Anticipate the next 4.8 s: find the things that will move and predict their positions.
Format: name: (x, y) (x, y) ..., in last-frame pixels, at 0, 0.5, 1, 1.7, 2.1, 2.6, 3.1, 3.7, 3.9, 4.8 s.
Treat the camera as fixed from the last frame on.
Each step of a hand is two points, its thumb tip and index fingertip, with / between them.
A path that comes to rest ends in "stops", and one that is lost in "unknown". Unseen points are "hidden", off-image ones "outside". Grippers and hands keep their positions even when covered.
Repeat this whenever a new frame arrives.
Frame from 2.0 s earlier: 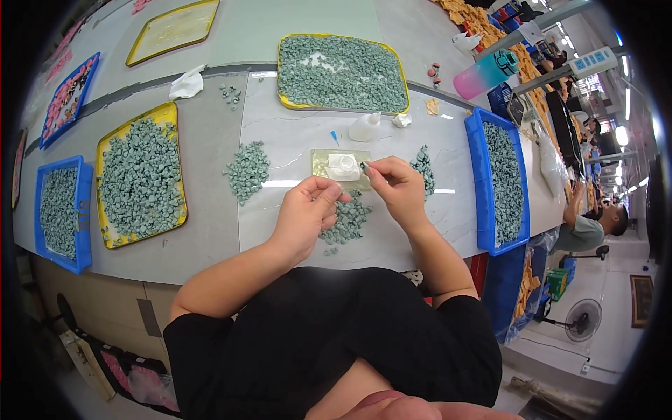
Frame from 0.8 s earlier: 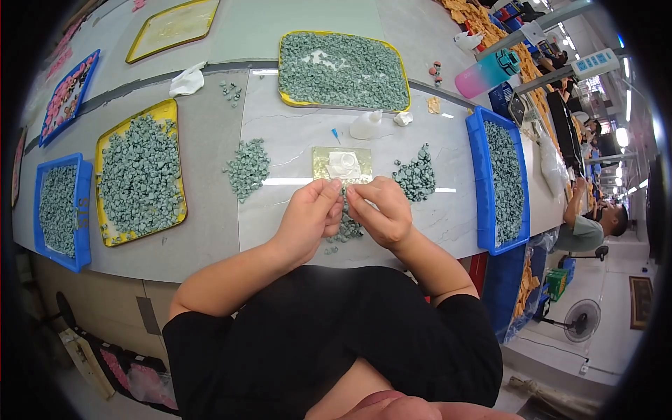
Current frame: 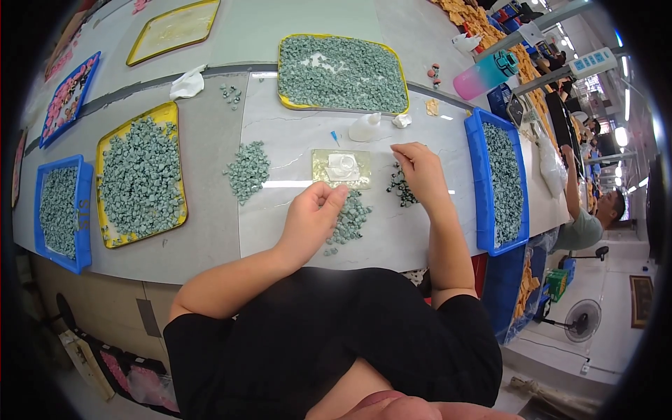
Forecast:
small green plastic piece: hidden hidden (358, 193) (359, 164) (372, 163) (369, 170) (349, 183) (349, 189) hidden hidden
left hand: (341, 189)/(336, 206) (336, 184)/(343, 182) (353, 190)/(355, 198) (340, 185)/(350, 184) (344, 186)/(351, 180) (343, 178)/(345, 187) (340, 173)/(341, 194) (340, 179)/(338, 200) (349, 185)/(342, 204) (348, 182)/(361, 190)
right hand: (399, 156)/(395, 148) (384, 168)/(381, 158) (369, 202)/(367, 190) (373, 181)/(364, 164) (378, 169)/(375, 164) (376, 177)/(374, 174) (362, 199)/(361, 183) (355, 203)/(355, 192) (384, 176)/(377, 164) (368, 188)/(365, 177)

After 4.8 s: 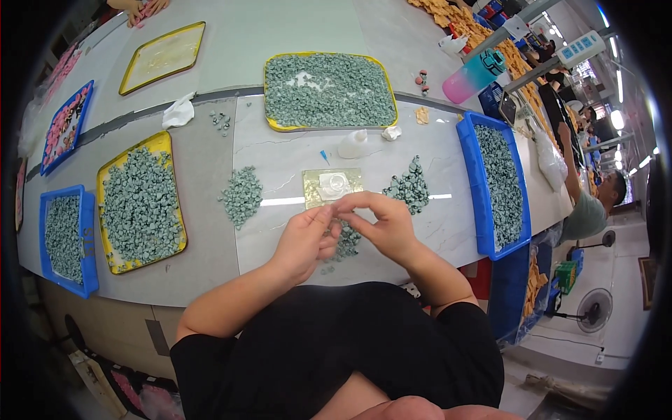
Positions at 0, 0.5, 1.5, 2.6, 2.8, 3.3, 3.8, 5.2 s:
small green plastic piece: (335, 212) (336, 214) (339, 186) (326, 213) (326, 217) (329, 219) hidden hidden
left hand: (328, 208)/(341, 215) (329, 213)/(330, 218) (317, 204)/(325, 216) (316, 206)/(324, 224) (316, 209)/(321, 226) (321, 214)/(323, 231) (316, 213)/(318, 218) (331, 218)/(340, 226)
right hand: (349, 213)/(344, 203) (344, 221)/(343, 212) (352, 201)/(344, 191) (336, 228)/(334, 215) (336, 228)/(332, 220) (343, 223)/(337, 213) (394, 180)/(392, 174) (346, 230)/(340, 216)

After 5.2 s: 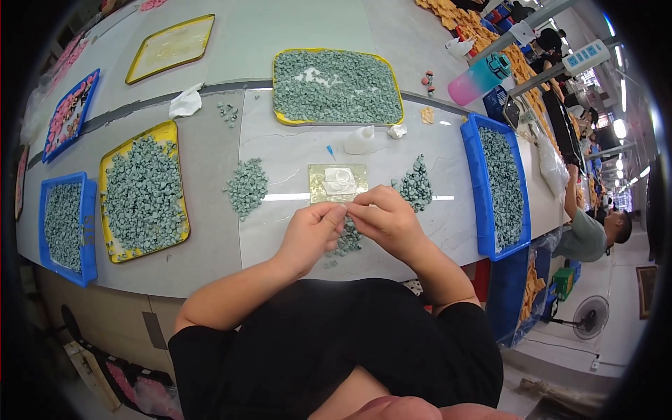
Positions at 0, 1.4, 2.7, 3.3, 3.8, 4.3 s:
small green plastic piece: (344, 207) (360, 179) (335, 205) (338, 212) hidden hidden
left hand: (341, 207)/(349, 216) (336, 205)/(339, 200) (327, 195)/(325, 215) (330, 201)/(329, 219) (343, 212)/(335, 226) (328, 202)/(336, 203)
right hand: (355, 220)/(351, 205) (368, 183)/(363, 184) (346, 216)/(344, 209) (344, 220)/(344, 211) (398, 177)/(394, 171) (371, 188)/(369, 181)

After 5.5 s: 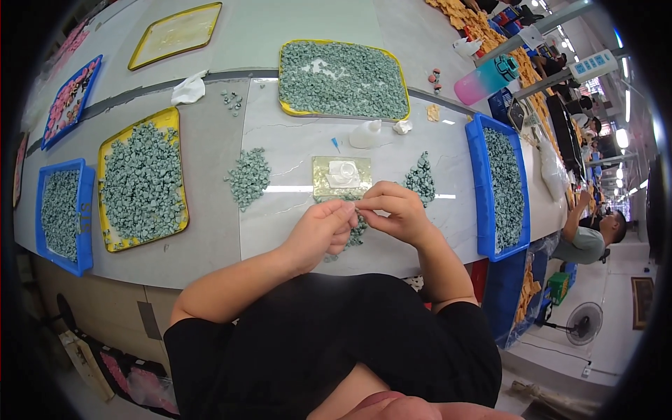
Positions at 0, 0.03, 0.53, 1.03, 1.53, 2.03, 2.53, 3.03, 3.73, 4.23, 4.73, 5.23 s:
small green plastic piece: (356, 207) (356, 207) (355, 173) (363, 170) (363, 184) (349, 196) (350, 203) hidden hidden hidden hidden hidden
small green plastic piece: hidden hidden hidden hidden hidden hidden hidden hidden (358, 196) (355, 193) (355, 174) (360, 179)
left hand: (348, 208)/(355, 223) (348, 208)/(355, 222) (351, 214)/(358, 215) (344, 203)/(352, 198) (338, 192)/(340, 205) (338, 190)/(338, 210) (342, 197)/(341, 214) (351, 204)/(344, 220) (348, 197)/(356, 207) (346, 199)/(355, 197) (338, 194)/(338, 197) (331, 185)/(331, 207)
right hand: (364, 216)/(359, 204) (364, 213)/(360, 200) (371, 187)/(363, 173) (369, 183)/(368, 168) (370, 188)/(366, 189) (359, 211)/(359, 199) (354, 216)/(354, 209) (402, 169)/(398, 163) (370, 199)/(367, 188) (366, 206)/(364, 193) (367, 188)/(362, 176) (365, 184)/(365, 182)

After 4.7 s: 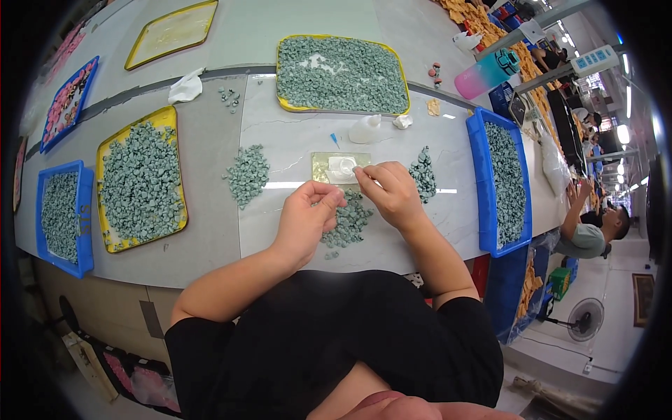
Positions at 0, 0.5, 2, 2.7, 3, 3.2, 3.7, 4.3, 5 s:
small green plastic piece: hidden hidden hidden (355, 191) (342, 200) (346, 202) (366, 172) (361, 170) (350, 193)
left hand: (336, 191)/(337, 194) (329, 182)/(330, 205) (340, 195)/(333, 216) (336, 196)/(346, 196) (338, 200)/(348, 203) (340, 201)/(349, 205) (341, 191)/(343, 190) (340, 192)/(341, 191) (338, 190)/(345, 204)
right hand: (367, 185)/(361, 172) (364, 181)/(364, 178) (390, 180)/(385, 173) (367, 198)/(367, 188) (354, 212)/(352, 200) (357, 214)/(354, 202) (377, 185)/(374, 174) (370, 184)/(366, 174) (362, 205)/(360, 192)

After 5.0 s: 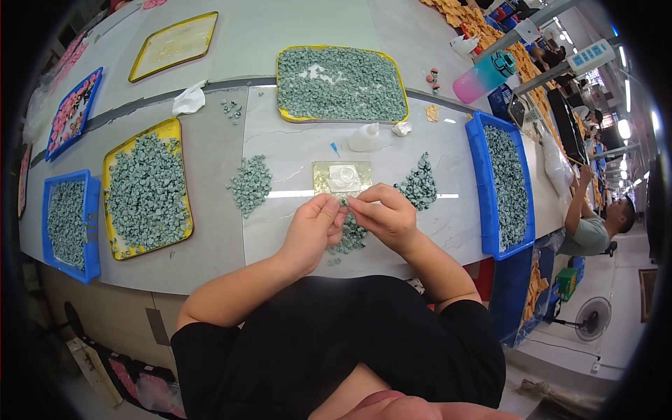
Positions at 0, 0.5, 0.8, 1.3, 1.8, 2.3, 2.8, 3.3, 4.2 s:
small green plastic piece: hidden hidden hidden hidden hidden (374, 183) (347, 206) (355, 199) (356, 178)
left hand: (334, 198)/(341, 212) (341, 205)/(343, 216) (344, 206)/(343, 217) (340, 212)/(343, 207) (332, 198)/(342, 207) (332, 196)/(339, 198) (342, 203)/(347, 217) (343, 207)/(352, 218) (334, 201)/(337, 193)
right hand: (357, 212)/(353, 199) (360, 216)/(356, 209) (373, 204)/(366, 194) (400, 186)/(397, 179) (394, 183)/(390, 175) (378, 192)/(378, 186) (361, 219)/(354, 204) (365, 213)/(360, 198) (366, 188)/(362, 174)

